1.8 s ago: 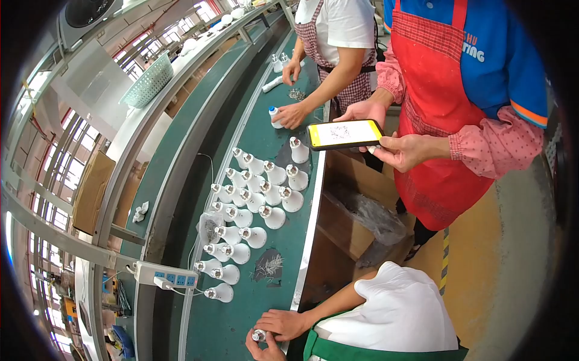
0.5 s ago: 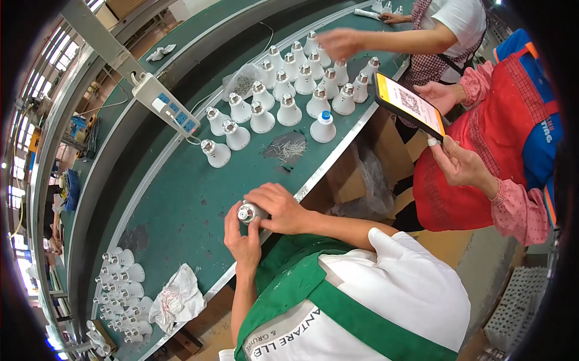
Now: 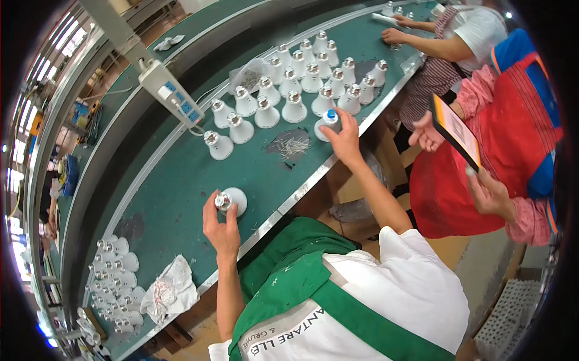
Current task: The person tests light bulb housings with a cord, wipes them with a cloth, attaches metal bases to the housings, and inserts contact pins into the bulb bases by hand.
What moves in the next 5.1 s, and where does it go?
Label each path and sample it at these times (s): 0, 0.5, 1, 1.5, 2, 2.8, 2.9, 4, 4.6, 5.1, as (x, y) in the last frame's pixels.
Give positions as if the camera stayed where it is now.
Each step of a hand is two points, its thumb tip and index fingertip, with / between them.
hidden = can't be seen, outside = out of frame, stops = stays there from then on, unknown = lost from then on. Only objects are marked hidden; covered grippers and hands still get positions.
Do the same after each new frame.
white bulb with metal base: (230, 201) (243, 162) (249, 155) stops
white bulb housing with blue tip: (328, 125) (320, 141) (300, 195) (246, 226) (218, 261) (205, 272) (206, 272) (184, 286) (179, 284) (173, 298)
white test cord: (210, 93) (210, 93) (210, 93) (210, 93) (210, 93) (175, 138) (166, 146) (228, 250) (231, 263) (234, 241)
left hand: (232, 206)/(218, 193) (245, 164)/(232, 151) (248, 156)/(233, 143) (255, 232)/(236, 209) (234, 256)/(211, 244) (220, 271)/(193, 262) (224, 273)/(197, 263) (189, 283)/(176, 271) (185, 283)/(172, 269) (174, 302)/(168, 279)
right hand: (323, 128)/(337, 110) (319, 145)/(328, 129) (290, 200)/(294, 175) (249, 235)/(243, 211) (230, 264)/(215, 244) (186, 162)/(188, 155) (182, 173)/(182, 167) (252, 252)/(259, 237) (266, 255)/(266, 235) (180, 161)/(181, 150)

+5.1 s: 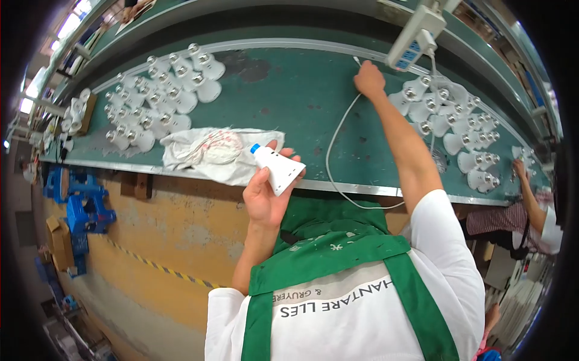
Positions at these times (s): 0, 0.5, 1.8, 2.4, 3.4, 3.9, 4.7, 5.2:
white bulb housing with blue tip: (278, 168) (285, 179) (316, 172) hidden (324, 158) (322, 156) stops
white test cord: (329, 171) (353, 194) (348, 209) (346, 210) (354, 210) stops
left hand: (265, 172)/(273, 143) (282, 184)/(281, 146) (323, 183)/(313, 149) unknown
right hand: (359, 75)/(366, 69) (357, 115)/(353, 120) (340, 180)/(342, 199) (341, 179)/(342, 197) (350, 166)/(349, 180) (344, 164)/(344, 178) (345, 165)/(346, 179) (344, 163)/(341, 175)

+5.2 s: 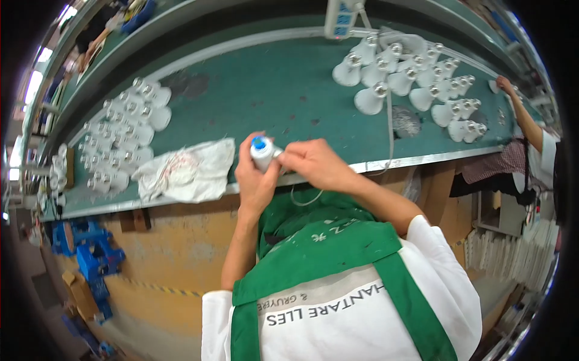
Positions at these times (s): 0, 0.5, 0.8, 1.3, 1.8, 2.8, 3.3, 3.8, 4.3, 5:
white bulb housing with blue tip: (262, 153) (234, 144) (283, 114) (286, 111) stops
white test cord: (308, 203) (347, 206) (367, 191) (361, 184) (377, 179) (233, 20) (257, 21) (216, 74) (241, 79) (278, 18)
left hand: (275, 157)/(261, 135) (243, 139)/(229, 126) (292, 114)/(286, 94) (296, 113)/(284, 93) (341, 165)/(332, 132) (113, 33)/(114, 29) (203, 36)/(200, 22) (142, 165)/(138, 155) (174, 155)/(170, 146) (158, 194)/(154, 187)
right hand: (283, 155)/(289, 167) (345, 150)/(345, 166) (389, 140)/(380, 154) (381, 149)/(375, 153) (386, 142)/(374, 153) outside (288, 3)/outside (257, 66)/(259, 55) (322, 95)/(317, 92) (286, 23)/(291, 20)

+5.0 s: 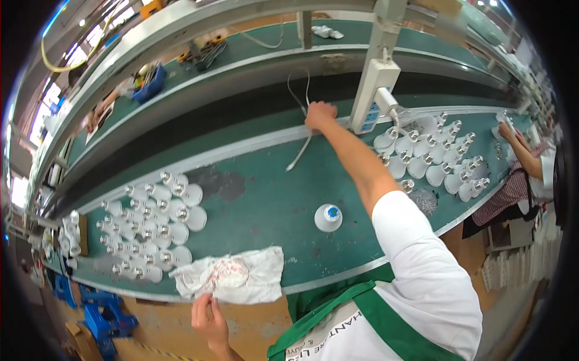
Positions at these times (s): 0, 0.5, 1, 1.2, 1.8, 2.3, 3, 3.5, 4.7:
white test cord: (304, 110) (307, 107) (311, 103) (316, 131) stops
white cone-shaped glue bag: (228, 273) (228, 273) (228, 273) (228, 273) (203, 280) (221, 265) (293, 265) (315, 265) (397, 257)
white cloth: (253, 278) (253, 278) (253, 278) (253, 278) (253, 278) (253, 278) (233, 273) (241, 272) (241, 272)

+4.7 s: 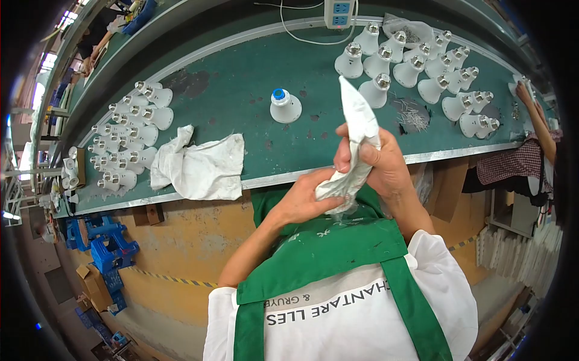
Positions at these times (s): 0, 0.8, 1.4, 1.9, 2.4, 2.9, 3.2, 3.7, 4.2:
white bulb housing with blue tip: (284, 106) (284, 106) (271, 112) stops
white cone-shaped glue bag: (354, 158) (306, 135) (299, 145) stops
left hand: (340, 203)/(346, 176) (287, 116)/(266, 93) (279, 119)/(266, 97) stops
right hand: (363, 145)/(339, 129) (314, 83)/(301, 93) (288, 111)/(294, 124) (281, 113)/(284, 123) (279, 113)/(282, 122) stops

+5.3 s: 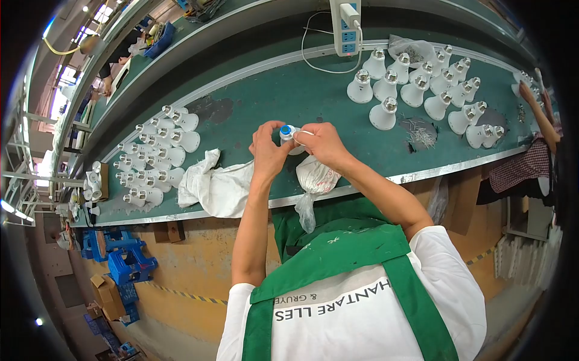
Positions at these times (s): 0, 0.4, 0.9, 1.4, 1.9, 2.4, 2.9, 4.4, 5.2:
white bulb housing with blue tip: (289, 137) (288, 137) (287, 139) (286, 140) (285, 137) (285, 137) (286, 139) (259, 156) (259, 156)
white cone-shaped glue bag: (317, 171) (316, 171) (312, 175) (312, 175) (311, 172) (314, 173) (315, 172) (256, 195) (186, 190)
left hand: (294, 143)/(283, 123) (295, 144)/(286, 127) (294, 144)/(281, 126) (291, 145)/(282, 127) (289, 142)/(283, 127) (292, 141)/(283, 124) (292, 142)/(283, 127) (288, 216)/(264, 191) (181, 201)/(171, 183)
right hand: (298, 137)/(296, 143) (294, 135)/(299, 145) (293, 138)/(295, 148) (292, 137)/(295, 148) (292, 137)/(295, 148) (294, 137)/(295, 147) (295, 133)/(295, 143) (215, 152)/(209, 163) (194, 173)/(192, 177)

